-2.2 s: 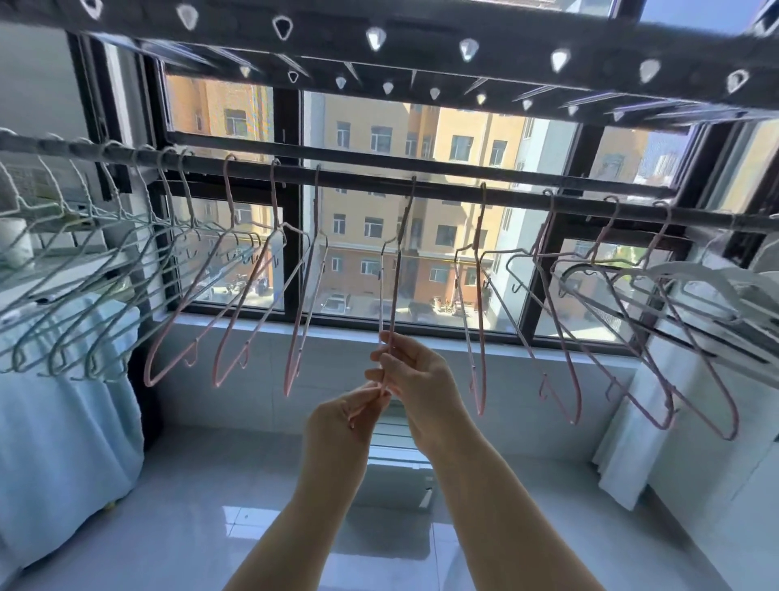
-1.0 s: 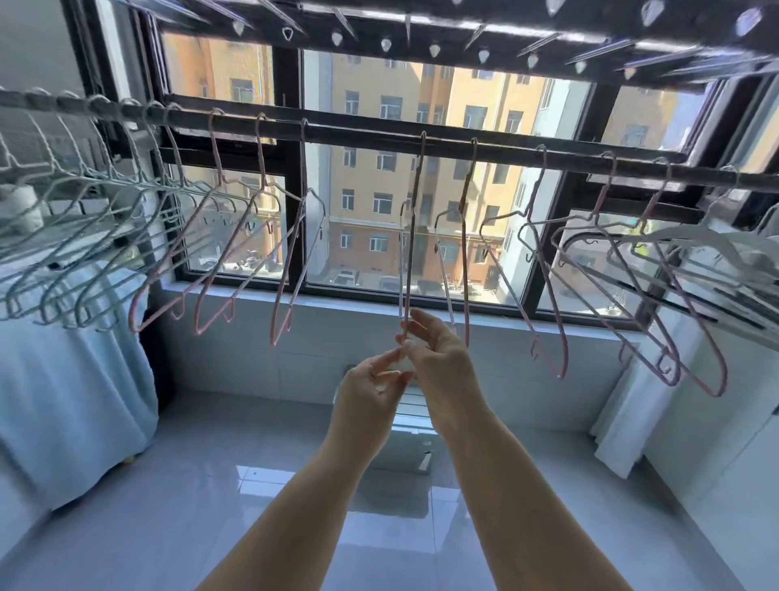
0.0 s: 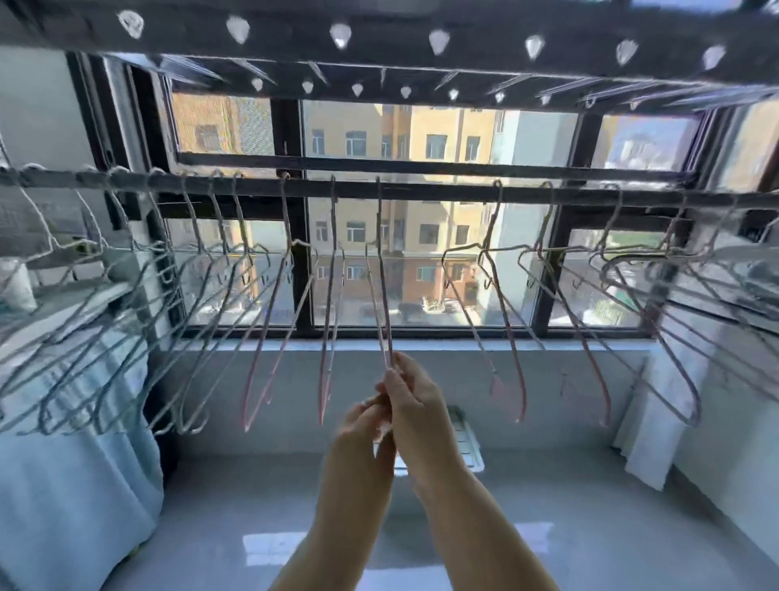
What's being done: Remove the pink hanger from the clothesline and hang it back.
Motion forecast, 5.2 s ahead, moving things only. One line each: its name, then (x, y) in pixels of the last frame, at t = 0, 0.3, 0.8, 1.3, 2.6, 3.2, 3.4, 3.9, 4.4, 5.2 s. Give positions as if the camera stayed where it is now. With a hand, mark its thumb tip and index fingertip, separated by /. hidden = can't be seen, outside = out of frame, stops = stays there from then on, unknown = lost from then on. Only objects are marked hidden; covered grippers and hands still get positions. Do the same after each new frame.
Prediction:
pink hanger: (381, 299) (402, 290) (437, 290) (438, 295) (442, 304) stops
pink hanger: (330, 299) (330, 299) (330, 299) (330, 299) (336, 290) (382, 296) (381, 298) (377, 300) stops
pink hanger: (275, 302) (275, 302) (275, 302) (275, 302) (275, 302) (275, 302) (275, 302) (275, 302) (275, 302) (314, 299)
left hand: (386, 432)/(402, 400) (411, 430)/(426, 389) (445, 432)/(460, 401) (452, 444)/(464, 414) (322, 421)/(327, 385) (385, 425)/(387, 410) (385, 426)/(387, 408) (392, 449)/(391, 406) (232, 433)/(205, 372) (279, 415)/(273, 390)
right hand: (387, 372)/(375, 355) (416, 361)/(403, 338) (449, 366)/(436, 344) (453, 372)/(441, 350) (317, 339)/(319, 316) (376, 348)/(370, 330) (373, 348)/(371, 335) (372, 376)/(372, 358) (222, 367)/(256, 334) (275, 379)/(273, 352)

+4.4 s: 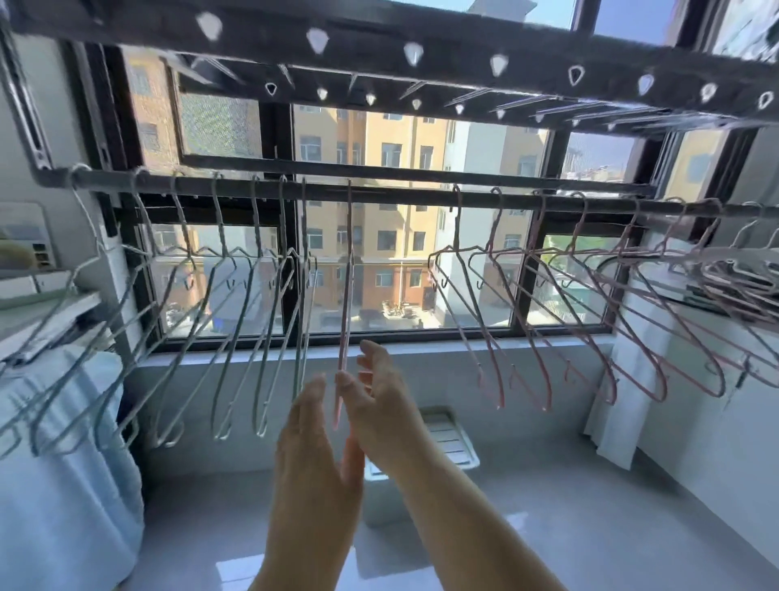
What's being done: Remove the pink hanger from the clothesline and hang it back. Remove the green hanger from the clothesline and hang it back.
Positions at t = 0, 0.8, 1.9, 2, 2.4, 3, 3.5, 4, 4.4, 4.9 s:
pink hanger: (346, 302) (393, 301) (401, 303) stops
green hanger: (303, 305) (303, 305) (303, 305) (302, 302) (312, 304) (350, 303) (357, 305) (359, 307) (355, 305) (338, 303)
left hand: (358, 431)/(325, 374) (394, 412)/(391, 387) (306, 433)/(287, 385) (300, 438)/(294, 389) (311, 428)/(309, 389) (349, 427)/(350, 395) (355, 424)/(367, 403) (365, 425)/(378, 406) (360, 426)/(371, 404) (268, 426)/(248, 379)
right hand: (338, 368)/(355, 336) (382, 377)/(374, 353) (297, 375)/(303, 323) (290, 378)/(300, 331) (309, 384)/(307, 345) (342, 385)/(338, 345) (352, 383)/(345, 347) (357, 381)/(351, 342) (354, 379)/(348, 343) (293, 349)/(305, 306)

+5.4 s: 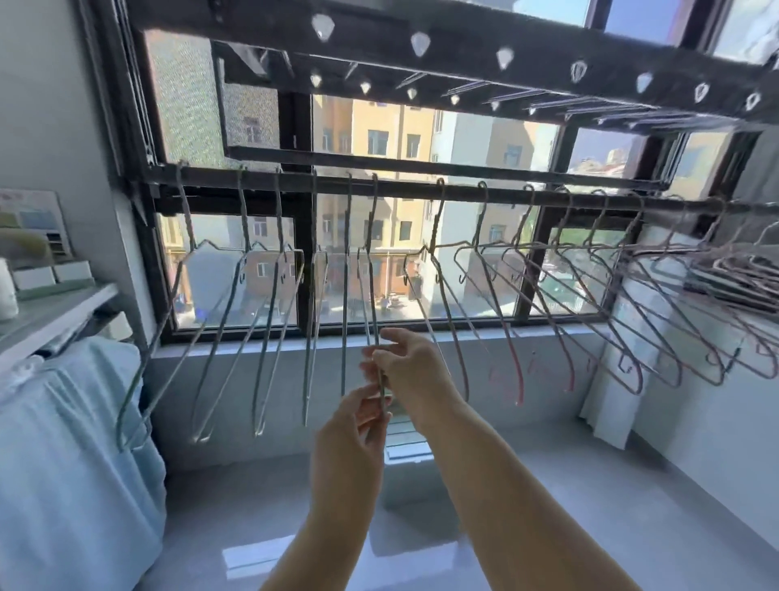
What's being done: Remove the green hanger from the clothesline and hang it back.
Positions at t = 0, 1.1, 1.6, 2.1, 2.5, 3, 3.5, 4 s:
green hanger: (371, 292) (403, 299) stops
green hanger: (346, 296) (346, 296) (355, 292) (367, 296) stops
left hand: (389, 413)/(386, 386) (362, 407)/(336, 358) (366, 420)/(381, 403) (347, 432)/(330, 386) (307, 434)/(298, 391) (328, 419)/(328, 383) (313, 424)/(309, 381) (216, 382)/(201, 357)
right hand: (373, 351)/(375, 332) (356, 337)/(360, 296) (342, 363)/(356, 309) (337, 351)/(363, 298) (289, 361)/(299, 320) (316, 362)/(309, 326) (308, 350)/(334, 318) (250, 356)/(253, 309)

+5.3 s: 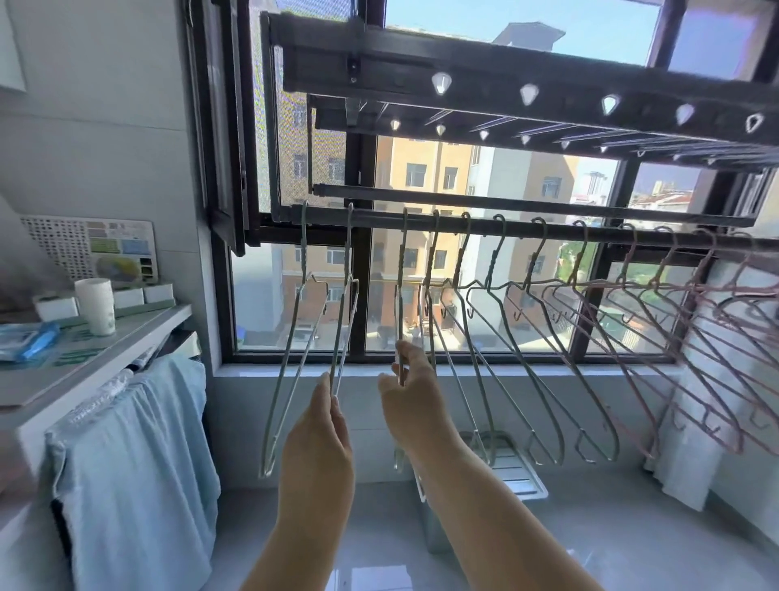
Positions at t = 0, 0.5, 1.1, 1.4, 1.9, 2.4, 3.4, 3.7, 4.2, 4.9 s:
green hanger: (464, 335) (464, 335) (464, 335) (464, 335) (464, 335) (464, 335) (464, 335) (464, 335) (464, 335) (478, 326)
green hanger: (430, 329) (430, 329) (423, 332) (429, 329) (444, 328) (465, 328) (428, 328) (435, 329) (441, 329) (441, 329)
green hanger: (400, 329) (395, 333) (392, 332) (398, 335) (419, 331) (442, 326) (400, 331) (403, 332) (485, 338) (485, 338)
left hand: (339, 405)/(335, 383) (338, 410)/(326, 384) (396, 420)/(382, 380) (400, 403)/(378, 361) (408, 408)/(431, 400) (424, 409)/(445, 417) (383, 417)/(402, 415) (382, 420)/(376, 389) (554, 383)/(543, 331) (532, 396)/(501, 351)
right hand: (385, 375)/(393, 337) (421, 372)/(426, 331) (411, 401)/(399, 362) (424, 400)/(415, 365) (454, 400)/(437, 363) (476, 393)/(459, 360) (449, 397)/(430, 362) (442, 386)/(430, 364) (537, 387)/(535, 355) (561, 376)/(543, 368)

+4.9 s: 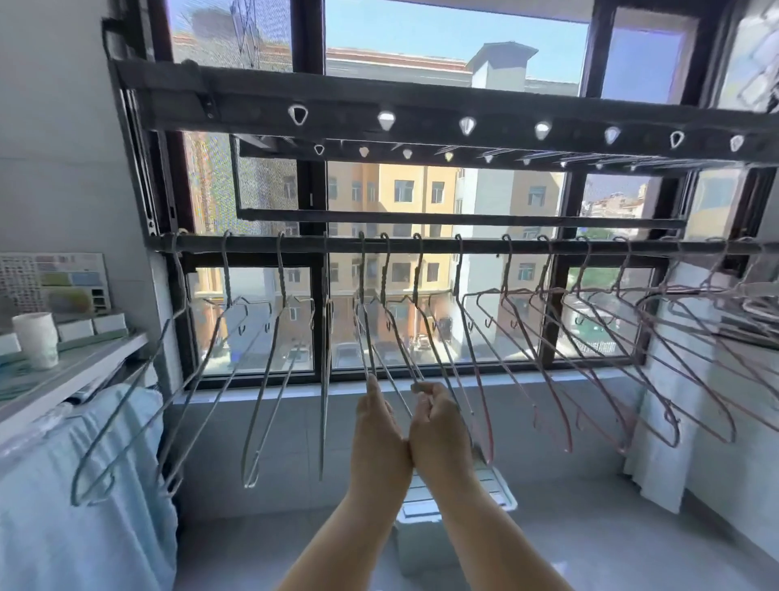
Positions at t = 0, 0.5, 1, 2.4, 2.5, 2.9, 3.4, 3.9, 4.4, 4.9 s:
green hanger: (325, 353) (325, 353) (325, 353) (325, 353) (325, 353) (325, 353) (325, 353) (325, 353) (325, 353) (316, 339)
green hanger: (275, 357) (275, 357) (275, 357) (238, 340) (238, 341) (232, 341) (251, 345) (240, 356) stops
green hanger: (213, 359) (213, 359) (213, 359) (198, 343) (196, 343) (202, 344) (207, 346) (209, 348) (191, 359) (191, 359)
left hand: (392, 409)/(368, 366) (402, 416)/(365, 372) (395, 399)/(354, 365) (169, 406)/(172, 376) (164, 406)/(167, 374) (164, 405)/(171, 374) (169, 414)/(174, 375) (177, 410)/(177, 379) (316, 435)/(303, 401) (301, 434)/(281, 406)
right hand: (423, 388)/(414, 380) (422, 392)/(422, 374) (383, 392)/(403, 341) (248, 361)/(252, 343) (245, 360)/(248, 345) (239, 362)/(247, 333) (248, 362)/(258, 347) (256, 371)/(277, 350) (318, 381)/(328, 346) (288, 392)/(307, 362)

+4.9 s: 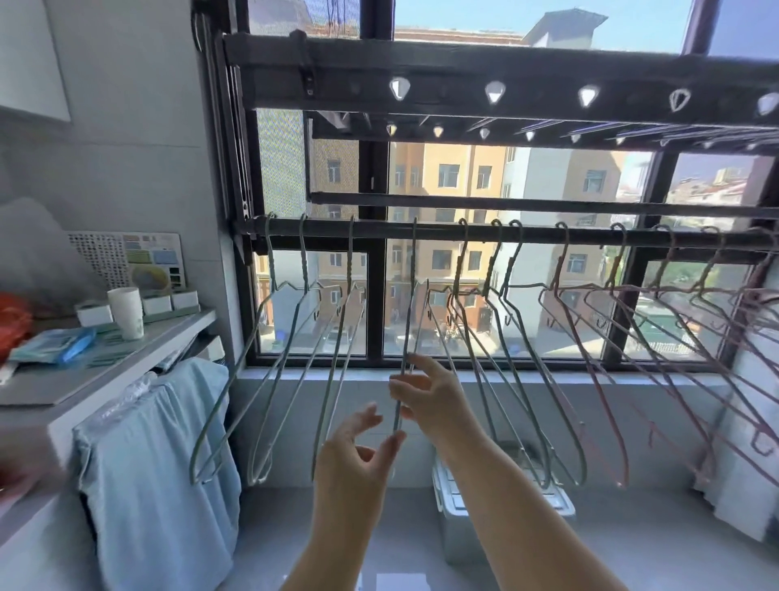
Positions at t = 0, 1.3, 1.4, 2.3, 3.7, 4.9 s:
green hanger: (505, 347) (505, 347) (505, 347) (505, 347) (506, 335) (484, 336)
green hanger: (464, 341) (464, 341) (464, 341) (449, 342) (485, 346) (485, 346)
green hanger: (409, 331) (396, 346) stops
left hand: (406, 432)/(381, 400) (455, 446)/(434, 398) (488, 451)/(452, 393) (473, 467)/(479, 452) (553, 450)/(542, 410) (528, 466)/(529, 460)
right hand: (386, 386)/(400, 354) (471, 366)/(481, 332) (465, 385)/(472, 348) (449, 386)/(449, 358) (512, 391)/(500, 377) (492, 404)/(488, 365)

